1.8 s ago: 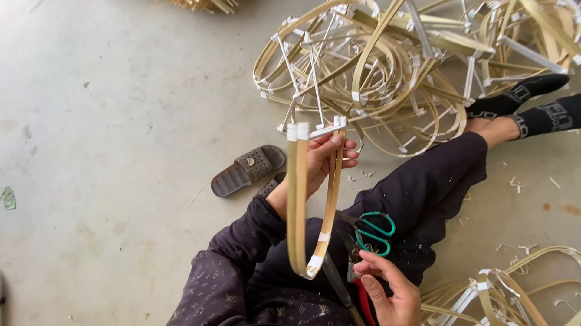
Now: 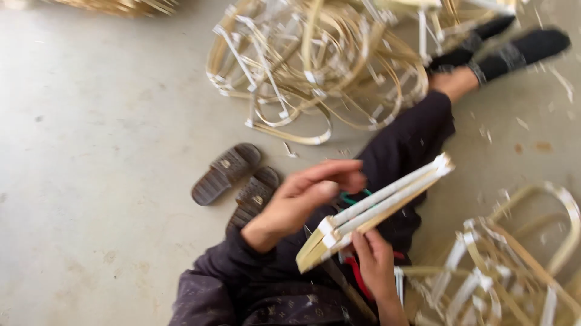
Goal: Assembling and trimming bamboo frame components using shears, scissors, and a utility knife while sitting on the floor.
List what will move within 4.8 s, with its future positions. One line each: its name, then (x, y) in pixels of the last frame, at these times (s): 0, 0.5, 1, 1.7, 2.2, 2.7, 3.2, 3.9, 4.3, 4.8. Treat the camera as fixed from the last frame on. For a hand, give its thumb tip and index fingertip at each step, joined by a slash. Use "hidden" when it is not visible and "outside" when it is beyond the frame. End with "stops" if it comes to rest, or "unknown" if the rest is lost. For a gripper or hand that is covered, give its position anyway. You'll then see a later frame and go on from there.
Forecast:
U-shaped bamboo frame with white crossbars: (372, 216) (318, 220) (317, 246) (257, 237) (295, 285) (306, 298) (304, 297) (297, 299) (297, 289) (292, 201)
red-handled pruning shears: (356, 273) (356, 273) (356, 273) (364, 238) (377, 257) (477, 272) (391, 262) (371, 261) (364, 254) (367, 251)
left hand: (333, 189)/(355, 165) (343, 185)/(359, 169) (344, 216)/(359, 205) (299, 195)/(310, 184) (331, 232)/(344, 226) (348, 245)/(361, 242) (348, 250)/(362, 244) (342, 254)/(358, 243) (340, 243)/(355, 235) (294, 157)/(294, 130)

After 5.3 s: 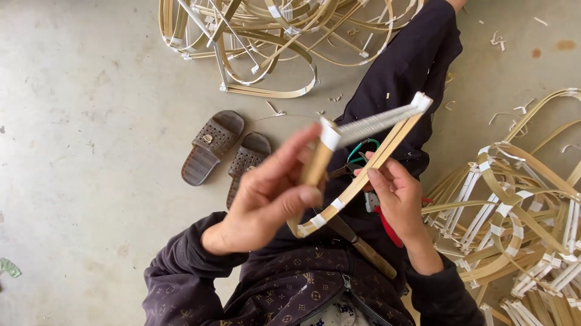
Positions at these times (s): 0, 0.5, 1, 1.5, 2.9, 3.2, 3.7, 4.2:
U-shaped bamboo frame with white crossbars: (350, 168) (380, 192) (392, 197) (330, 159) (447, 230) (450, 237) (443, 224) (394, 202)
dark grey rubbing cloth: hidden hidden hidden hidden (374, 196) (383, 197) (371, 194) (397, 160)
left hand: (307, 189)/(302, 120) (328, 213)/(330, 136) (343, 206)/(356, 190) (314, 177)/(323, 166) (347, 198)/(363, 191) (354, 213)/(369, 193) (346, 218)/(359, 197) (343, 215)/(357, 200)
right hand: (372, 172)/(368, 154) (366, 175)/(360, 162) (365, 174)/(358, 160) (443, 284)/(440, 281) (358, 199)/(366, 180) (367, 196)/(372, 184) (368, 194)/(379, 174) (407, 157)/(425, 141)

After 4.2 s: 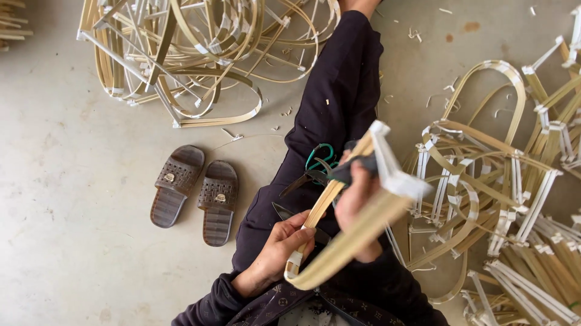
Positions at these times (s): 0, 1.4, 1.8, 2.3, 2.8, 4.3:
U-shaped bamboo frame with white crossbars: (359, 208) (314, 198) (321, 192) (308, 184) (340, 190) (270, 228)
dark grey rubbing cloth: (356, 168) (309, 187) (306, 192) (296, 188) (308, 185) hidden
left hand: (314, 230)/(326, 213) (292, 222)/(303, 206) (292, 214)/(303, 208) (288, 210)/(301, 205) (297, 215)/(300, 206) (266, 195)/(281, 195)
right hand: (363, 165)/(376, 146) (322, 174)/(320, 157) (300, 193)/(305, 181) (305, 185)/(304, 174) (303, 183)/(302, 174) (404, 252)/(398, 251)

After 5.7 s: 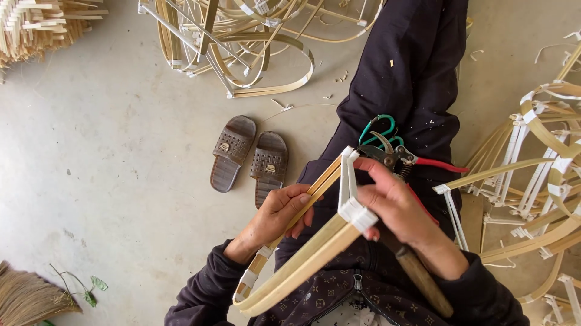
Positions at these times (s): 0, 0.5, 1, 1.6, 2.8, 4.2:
wooden-handled knife: (407, 258) (405, 252) (400, 249) (406, 246) (397, 244) (400, 246)

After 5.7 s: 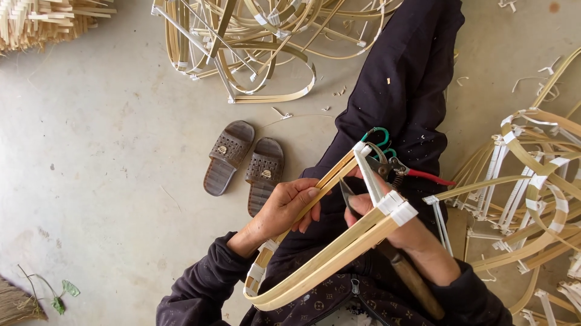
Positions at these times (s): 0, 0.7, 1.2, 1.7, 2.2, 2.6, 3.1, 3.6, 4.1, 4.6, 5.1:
U-shaped bamboo frame with white crossbars: (329, 228) (352, 139) (376, 166) (373, 165) (195, 198) (306, 222) (319, 243) (327, 216) (345, 228) (331, 245) (295, 95)
red-handled pruning shears: (399, 172) (399, 172) (399, 172) (399, 172) (399, 172) (381, 187) (503, 177) (476, 183) (388, 163) (497, 182) (373, 173)
wooden-handled knife: (390, 249) (410, 240) (411, 237) (410, 240) (372, 232) stops
left hand: (314, 189)/(328, 194) (269, 152)/(273, 125) (337, 229)/(331, 191) (325, 223)/(314, 186) (229, 153)/(247, 148) (308, 182)/(319, 179) (321, 191)/(334, 189) (303, 169)/(310, 172) (315, 217)/(333, 193) (355, 177)/(371, 160) (223, 49)/(232, 51)
right hand: (355, 200)/(348, 168) (398, 176)/(390, 147) (404, 174)/(387, 162) (401, 180)/(392, 152) (380, 200)/(398, 156) (402, 208)/(412, 166) (481, 169)/(499, 143) (445, 191)/(447, 168) (361, 179)/(363, 157) (459, 181)/(480, 154) (361, 200)/(385, 145)

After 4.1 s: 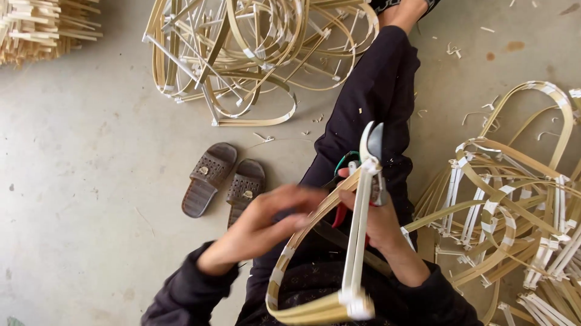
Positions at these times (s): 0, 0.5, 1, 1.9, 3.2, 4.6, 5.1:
U-shaped bamboo frame with white crossbars: (327, 245) (315, 259) (279, 120) outside outside hidden hidden
red-handled pruning shears: (368, 177) (455, 187) (351, 190) (341, 210) stops
green-handled scissors: (346, 166) (346, 166) (346, 166) (346, 166) (346, 166) (346, 166) (368, 162)
U-shaped bamboo frame with white crossbars: hidden hidden hidden (331, 32) (342, 8) (357, 92) (291, 106)
left hand: (309, 222)/(325, 200) (340, 189)/(353, 175) (221, 75)/(228, 77) (280, 111)/(281, 92) (353, 59)/(349, 42) (305, 120)/(321, 104) (242, 183)/(262, 177)
right hand: (343, 193)/(344, 174) (427, 189)/(441, 166) (342, 214)/(362, 164) (428, 171)/(445, 146) (446, 172)/(455, 154) (381, 189)/(378, 178) (379, 165)/(375, 155)

